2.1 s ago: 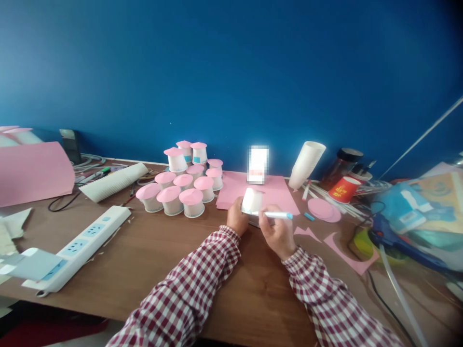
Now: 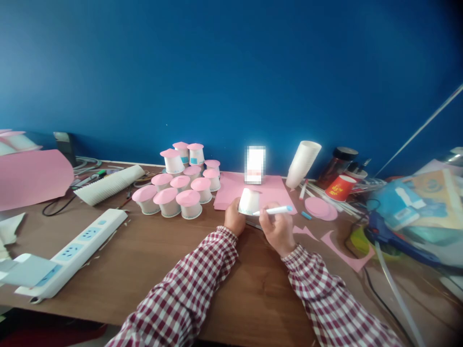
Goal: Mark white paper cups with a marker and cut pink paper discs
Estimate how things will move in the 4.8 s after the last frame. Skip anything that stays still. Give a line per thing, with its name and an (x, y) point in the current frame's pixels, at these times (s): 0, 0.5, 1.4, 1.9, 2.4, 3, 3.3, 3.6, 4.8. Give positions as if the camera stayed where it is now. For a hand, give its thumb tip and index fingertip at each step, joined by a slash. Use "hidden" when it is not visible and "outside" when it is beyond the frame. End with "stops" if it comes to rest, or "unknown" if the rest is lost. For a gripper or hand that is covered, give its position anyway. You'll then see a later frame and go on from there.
right hand: (262, 210)/(262, 212) (265, 209)/(265, 210) (267, 207)/(267, 210) (267, 207)/(266, 210) (268, 207)/(268, 209) (268, 206)/(268, 209) (269, 206)/(268, 209) (271, 204)/(270, 208) (262, 205)/(268, 193)

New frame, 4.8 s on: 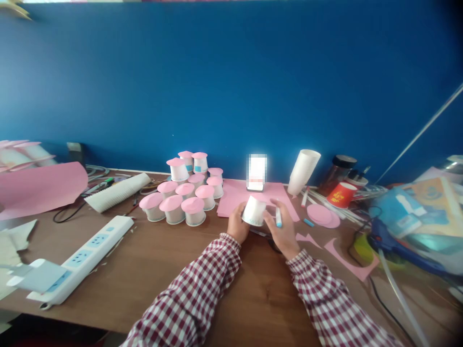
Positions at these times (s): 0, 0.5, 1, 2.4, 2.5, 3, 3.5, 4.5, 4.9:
white marker with blue end: (279, 218) (281, 214) (264, 167) (206, 165) (207, 164) (222, 161) (221, 164) (221, 169) (223, 169)
white paper cup with pink top: (255, 210) (260, 208) (245, 170) (193, 171) stops
left hand: (254, 215)/(254, 203) (255, 216)/(248, 199) (252, 210)/(251, 207) (242, 204)/(241, 202) stops
right hand: (265, 212)/(271, 201) (266, 209)/(276, 197) (247, 172)/(259, 159) (196, 173)/(199, 160) (198, 173)/(201, 159) (214, 169)/(216, 157) (214, 174)/(215, 161) (220, 172)/(214, 169) (220, 171)/(217, 168)

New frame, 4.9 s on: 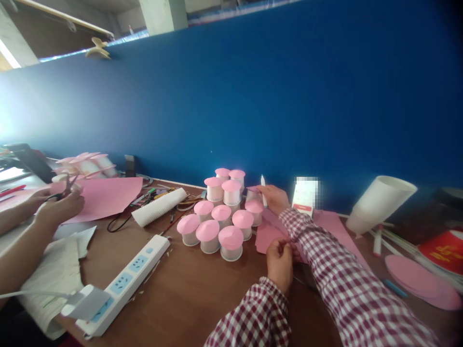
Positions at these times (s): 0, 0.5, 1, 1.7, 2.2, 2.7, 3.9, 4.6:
white marker with blue end: (264, 191) (264, 187) (263, 190) (278, 185) (313, 210) (357, 235) (317, 263) (288, 244)
white paper cup with pink top: (254, 194) (252, 195) (251, 195) (263, 189) (290, 205) (321, 223) (344, 257) (344, 257)
white paper cup with pink top: hidden hidden hidden (258, 198) (273, 224) (297, 227) (300, 228) (296, 229)
left hand: (291, 242)/(290, 240) (291, 242)/(290, 240) (281, 238)/(282, 234) (286, 240)/(280, 230) (284, 241)/(278, 233) (282, 249)/(274, 229) (313, 266)/(302, 239) (291, 245)/(292, 249)
right hand: (260, 193)/(256, 189) (260, 202)/(257, 185) (258, 201)/(256, 184) (264, 196)/(270, 177) (297, 212)/(308, 190) (333, 232)/(354, 209) (293, 287)/(307, 235) (298, 268)/(296, 236)

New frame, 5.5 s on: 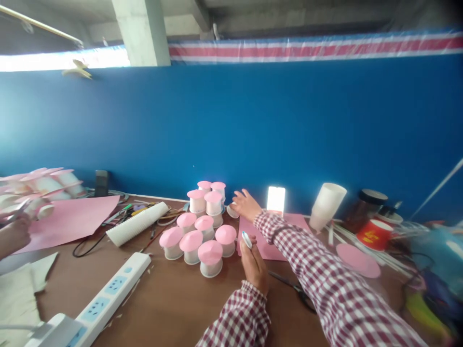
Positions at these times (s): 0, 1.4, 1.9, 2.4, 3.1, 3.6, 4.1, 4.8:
white marker with blue end: (247, 240) (246, 233) (288, 247) (346, 237) (329, 239) (328, 236) (327, 236) (293, 253)
white paper cup with pink top: (213, 202) (213, 202) (213, 202) (213, 202) (213, 212) (208, 204) (221, 214) (213, 210)
left hand: (253, 245)/(254, 239) (254, 241)/(257, 239) (286, 263)/(288, 258) (289, 263)/(291, 255) (217, 215)/(215, 209) (208, 209)/(202, 197) (224, 206)/(227, 189) (213, 197)/(212, 187)
right hand: (235, 205)/(232, 207) (261, 218)/(257, 216) (289, 263)/(287, 257) (340, 248)/(336, 244) (325, 247)/(322, 243) (324, 246)/(320, 242) (323, 245)/(320, 242) (299, 266)/(294, 266)

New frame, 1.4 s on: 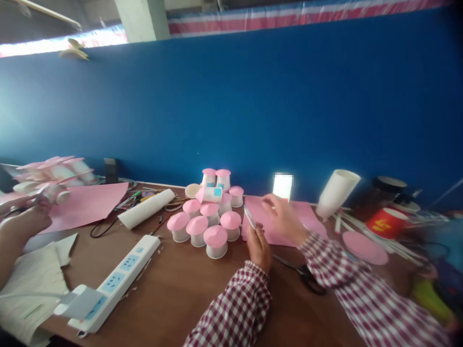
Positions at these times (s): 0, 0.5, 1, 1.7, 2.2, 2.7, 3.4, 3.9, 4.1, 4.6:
white marker with blue end: (250, 219) (293, 233) (355, 225) (336, 226) (335, 223) (334, 223) (298, 239) (303, 247) (309, 248) (302, 250)
white paper cup with pink top: (211, 194) (211, 194) (211, 194) (217, 198) (213, 191) (225, 200) (218, 196) stops
white paper cup with pink top: (193, 192) (193, 192) (193, 192) (193, 192) (193, 192) (193, 192) (193, 192) (193, 192) (198, 193) (185, 179)
left hand: (258, 227)/(261, 225) (290, 248)/(292, 244) (293, 248)/(295, 241) (221, 200)/(219, 195) (212, 195)/(206, 183) (228, 193)/(231, 176) (217, 184)/(216, 174) (190, 190)/(186, 188) (191, 187)/(186, 190) (174, 180)/(168, 176)
right hand: (265, 205)/(262, 202) (293, 248)/(292, 243) (347, 235)/(343, 231) (331, 234)/(328, 230) (330, 233)/(326, 230) (330, 232)/(326, 229) (303, 251)/(298, 251) (301, 260)/(296, 257) (304, 255)/(299, 249) (297, 257)/(296, 251)

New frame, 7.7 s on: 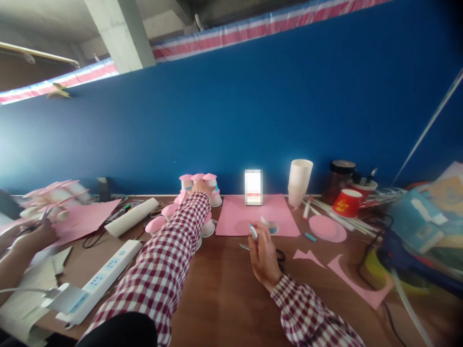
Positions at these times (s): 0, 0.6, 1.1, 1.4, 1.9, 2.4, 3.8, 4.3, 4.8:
white marker with blue end: (253, 232) (253, 232) (252, 233) (252, 232) (252, 233) (251, 233) (287, 218) (294, 214) (284, 215)
white paper cup with pink top: (192, 198) (192, 198) (192, 198) (192, 198) (185, 185) (179, 191) stops
left hand: (217, 184)/(208, 183) (212, 182)/(205, 186) (185, 200)/(183, 185) (189, 203)/(185, 190) (180, 188)/(176, 179) (175, 191)/(176, 181) unknown
right hand: (253, 238)/(248, 229) (252, 238)/(247, 229) (250, 239)/(246, 229) (250, 238)/(247, 229) (250, 239)/(245, 230) (249, 239)/(245, 230) (282, 223)/(280, 215) (280, 216)/(286, 213) (269, 222)/(279, 216)

